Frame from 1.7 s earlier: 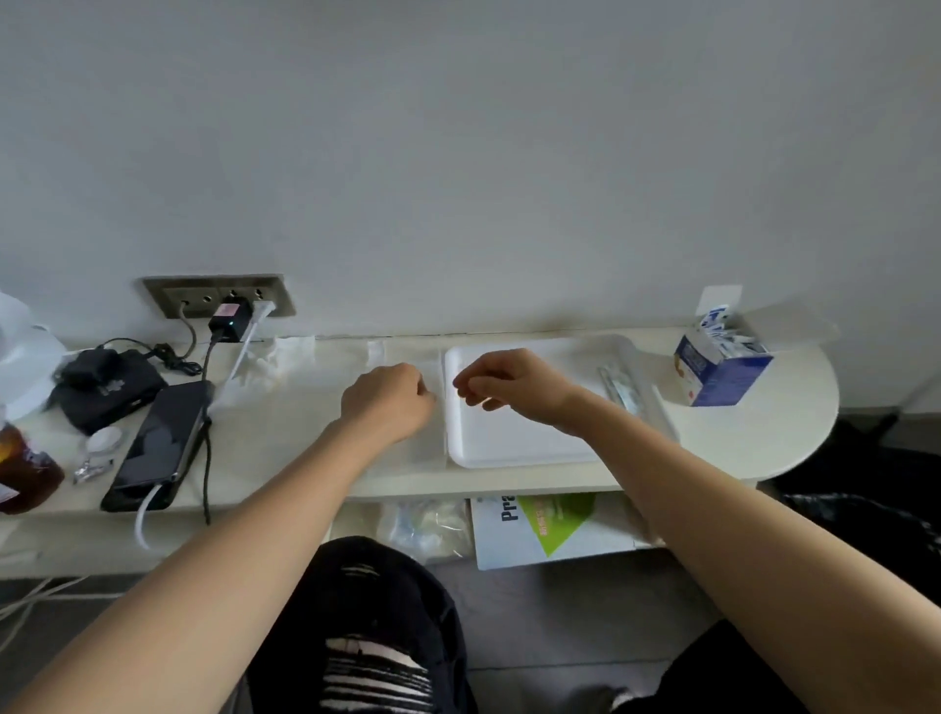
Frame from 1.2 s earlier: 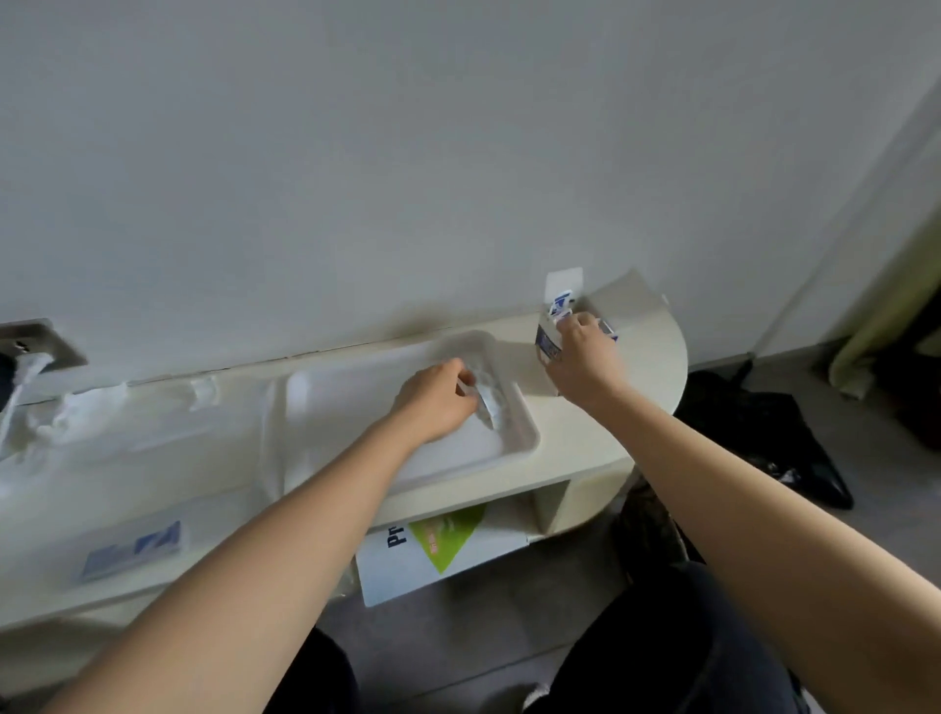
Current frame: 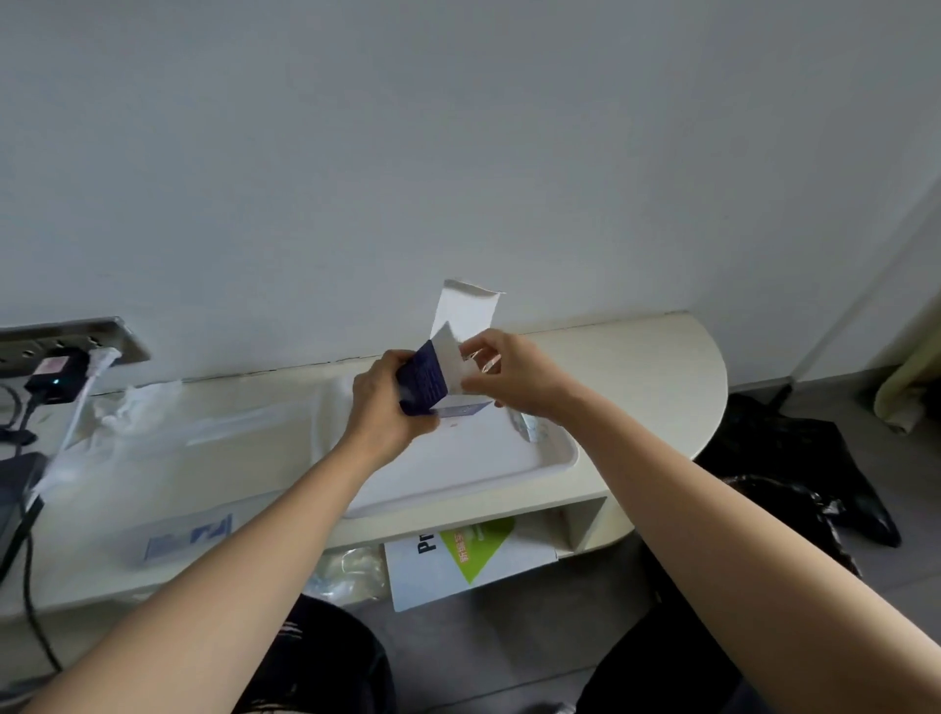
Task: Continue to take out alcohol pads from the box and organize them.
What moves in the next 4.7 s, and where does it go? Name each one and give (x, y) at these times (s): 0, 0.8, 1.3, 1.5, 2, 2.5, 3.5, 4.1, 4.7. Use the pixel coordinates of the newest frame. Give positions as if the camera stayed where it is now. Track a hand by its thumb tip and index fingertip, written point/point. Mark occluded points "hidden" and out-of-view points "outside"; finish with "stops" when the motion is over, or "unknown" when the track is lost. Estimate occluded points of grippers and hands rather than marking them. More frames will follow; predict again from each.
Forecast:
blue and white cardboard box: (438, 377) (428, 388) (398, 365) (387, 358) (397, 333) (521, 358) (605, 366) stops
loose bunch of alcohol pad packets: hidden hidden (458, 342) (482, 352) (435, 440) (457, 463) (462, 447) (414, 410) (408, 396)
left hand: (439, 422)/(420, 364) (428, 436)/(412, 375) (399, 407)/(369, 363) (397, 399)/(359, 364) (410, 371)/(371, 332) (485, 398)/(478, 345) (453, 468)/(438, 437) (439, 422)/(433, 414) (427, 412)/(423, 397)
right hand: (460, 378)/(459, 359) (455, 383)/(462, 397) (503, 353)/(499, 359) (523, 372)/(523, 375) (476, 429)/(473, 433) (526, 385)/(544, 351) (526, 404)/(523, 396) (435, 412)/(446, 421) (432, 404)/(440, 401)

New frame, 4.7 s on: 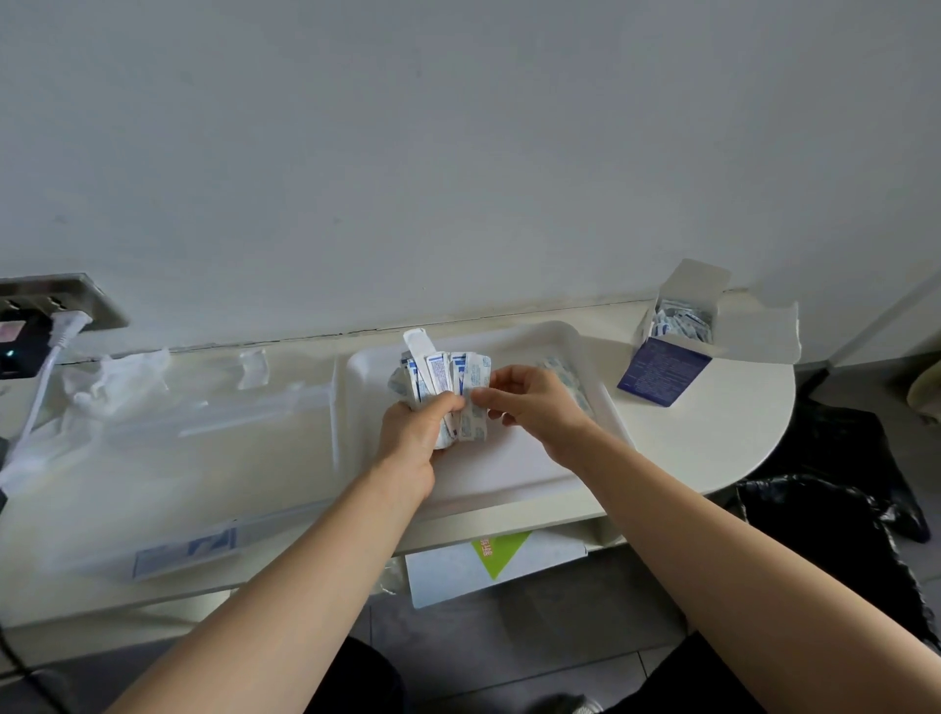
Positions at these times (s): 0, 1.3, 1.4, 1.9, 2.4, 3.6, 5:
small stack of blue and white pad packets: hidden (490, 394) (493, 394) (508, 393) (516, 396) (523, 387) (497, 388)
left hand: (462, 403)/(456, 384) (488, 404)/(475, 385) (488, 402)/(479, 381) (475, 412)/(471, 393) (471, 409)/(457, 393) (447, 387)/(426, 359) (444, 372)/(482, 378)
right hand: (469, 395)/(478, 390) (491, 377)/(496, 383) (480, 387)/(488, 397) (501, 383)/(498, 389) (508, 384)/(506, 391) (518, 378)/(515, 377) (494, 380)/(476, 386)

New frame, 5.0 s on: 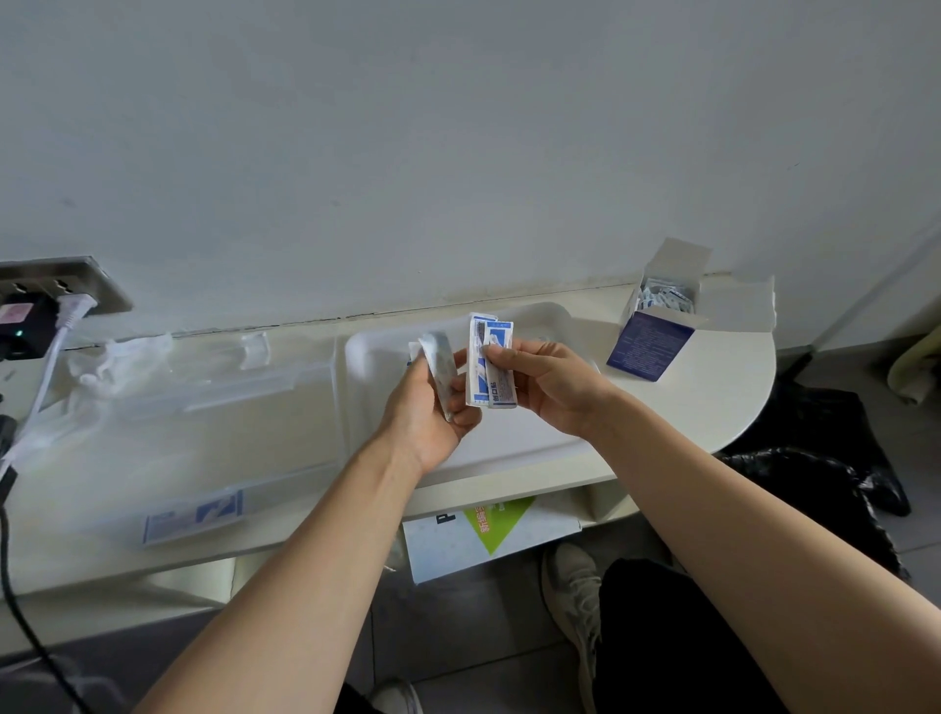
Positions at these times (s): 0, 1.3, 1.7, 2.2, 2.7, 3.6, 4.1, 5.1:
small stack of blue and white pad packets: (491, 361) (602, 360) (603, 354) (594, 359) (609, 355) (589, 379) (576, 371) (467, 402)
pale patterned packet: (437, 371) (521, 362) (516, 386) (512, 361) (536, 339) (529, 347) hidden hidden
pale patterned packet: hidden (561, 349) (571, 372) (550, 350) (562, 363) hidden hidden hidden
left hand: (440, 347)/(477, 352) (559, 381)/(552, 386) (550, 352)/(567, 382) (555, 376)/(546, 378) (544, 343)/(563, 359) (540, 340)/(525, 336) (522, 325)/(530, 327) (443, 391)/(405, 389)
right hand: (488, 352)/(471, 359) (595, 354)/(588, 345) (590, 343)/(591, 342) (584, 354)/(566, 346) (600, 348)/(614, 349) (584, 372)/(578, 368) (572, 355)/(581, 369) (452, 397)/(456, 392)

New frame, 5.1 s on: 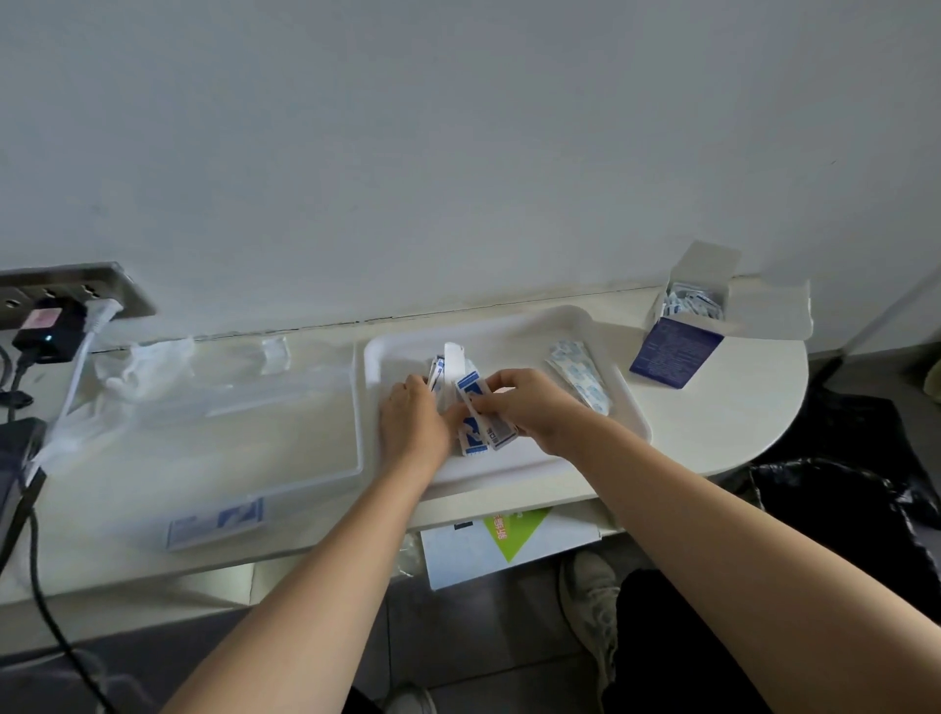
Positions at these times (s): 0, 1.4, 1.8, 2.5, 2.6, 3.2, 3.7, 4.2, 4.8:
loose bunch of alcohol pad packets: (456, 395) (438, 380) (421, 399) stops
small stack of blue and white pad packets: (487, 409) (527, 373) (516, 381) (505, 379) (504, 380) (519, 422) (514, 419) (276, 395) (185, 479)
left hand: (462, 397)/(423, 395) (442, 400)/(406, 381) (497, 360)/(507, 378) (489, 363)/(507, 363) (486, 378)/(479, 362) (502, 415)/(505, 408) (492, 416)/(497, 416) (266, 377)/(273, 385) (125, 439)/(129, 431)
right hand: (472, 403)/(475, 399) (524, 373)/(526, 366) (513, 375)/(513, 370) (503, 368)/(497, 362) (505, 371)/(509, 374) (532, 426)/(521, 422) (542, 418)/(536, 413) (336, 381)/(332, 371) (237, 459)/(242, 450)

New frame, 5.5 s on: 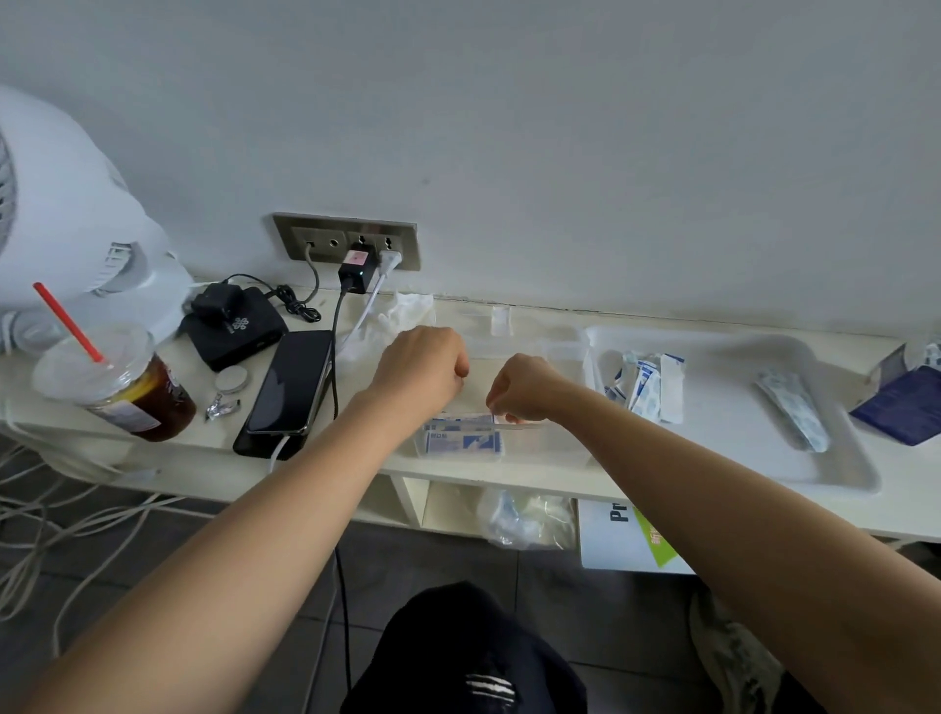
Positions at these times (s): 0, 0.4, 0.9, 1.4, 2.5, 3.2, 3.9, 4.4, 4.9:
loose bunch of alcohol pad packets: (645, 386) (645, 386) (645, 386) (670, 381) (673, 378) (685, 378) (703, 384) (709, 373) (693, 374)
pale patterned packet: hidden hidden hidden hidden hidden (640, 359) (656, 358) (800, 411) (800, 411)
left hand: (452, 368)/(464, 368) (443, 399)/(461, 396) (516, 328)/(520, 335) (644, 401)/(632, 368) (668, 407)/(633, 376) (641, 365)/(625, 366) (662, 363)/(650, 371) (670, 382)/(655, 365) (652, 401)/(634, 379)
right hand: (498, 405)/(495, 405) (503, 421)/(501, 417) (583, 329)/(566, 340) (650, 404)/(682, 403) (709, 404)/(713, 390) (696, 395)/(692, 398) (700, 365)/(686, 386) (821, 397)/(815, 385) (659, 403)/(675, 414)

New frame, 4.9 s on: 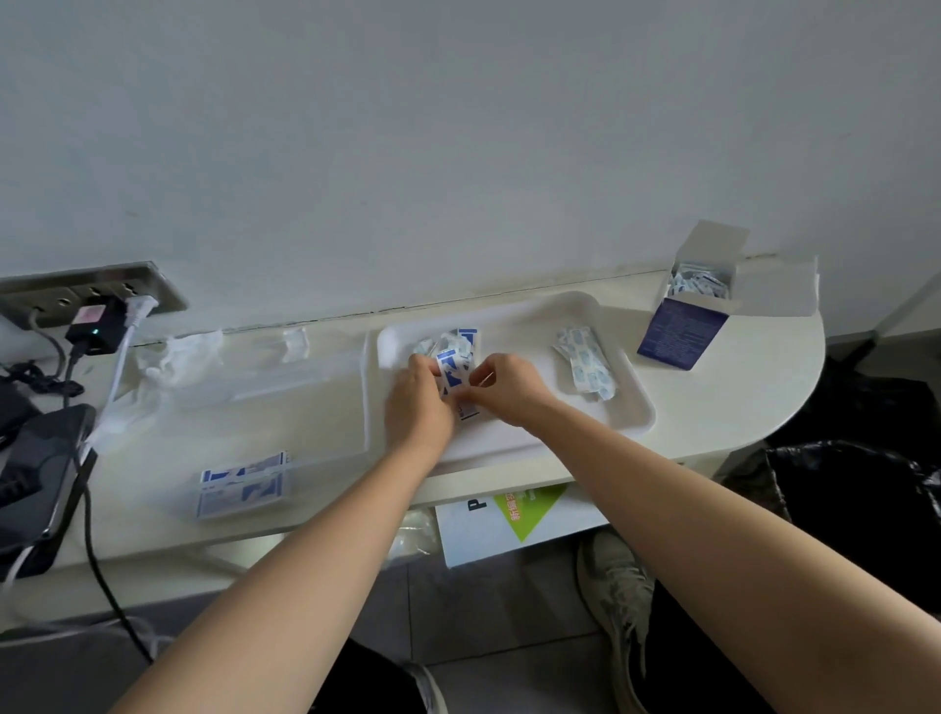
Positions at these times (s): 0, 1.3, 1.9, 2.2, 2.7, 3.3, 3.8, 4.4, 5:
small stack of blue and white pad packets: hidden (480, 366) (491, 363) (504, 354) (509, 403) (523, 402) (448, 342) (235, 417) (249, 465)
left hand: (454, 389)/(434, 372) (482, 371)/(475, 357) (485, 357)/(495, 351) (502, 353)/(523, 353) (492, 412)/(501, 389) (498, 402)/(508, 394) (417, 330)/(434, 328) (146, 386)/(153, 387) (156, 423)/(156, 412)
right hand: (454, 392)/(481, 396) (493, 364)/(488, 366) (494, 370)/(490, 373) (506, 361)/(497, 371) (526, 401)/(520, 393) (545, 411)/(536, 403) (472, 331)/(463, 338) (269, 398)/(262, 393) (270, 450)/(278, 440)

